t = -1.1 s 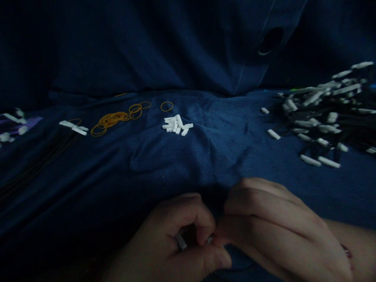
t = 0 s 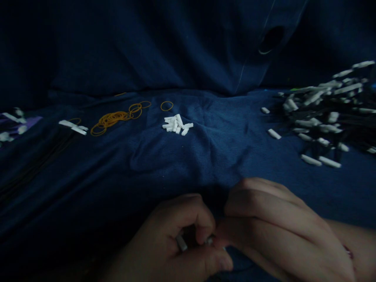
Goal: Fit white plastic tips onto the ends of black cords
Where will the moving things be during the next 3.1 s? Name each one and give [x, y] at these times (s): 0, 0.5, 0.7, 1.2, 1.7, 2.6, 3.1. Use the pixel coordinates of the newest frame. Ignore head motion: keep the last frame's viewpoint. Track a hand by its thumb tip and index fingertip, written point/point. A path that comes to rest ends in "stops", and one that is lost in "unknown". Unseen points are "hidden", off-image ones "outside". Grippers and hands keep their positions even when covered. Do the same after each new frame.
white plastic tip: [213, 242] [213, 242] [210, 224] [209, 207] [212, 210] [208, 216] [204, 199]
small white plastic tip: [182, 244] [181, 242] [176, 228] [172, 222] [173, 223] [171, 230] hidden
black cord: [240, 268] [240, 268] [240, 269] [237, 266] [238, 266] [238, 273] [232, 274]
left hand: [224, 259]/[198, 254] [224, 256]/[200, 247] [218, 237]/[203, 218] [214, 215]/[213, 192] [219, 222]/[216, 206] [215, 225]/[211, 218] [210, 199]/[209, 189]
right hand: [232, 219]/[228, 240] [226, 226]/[226, 239] [228, 215]/[222, 215] [229, 200]/[237, 217] [227, 204]/[241, 220] [224, 217]/[225, 227] [213, 197]/[210, 206]

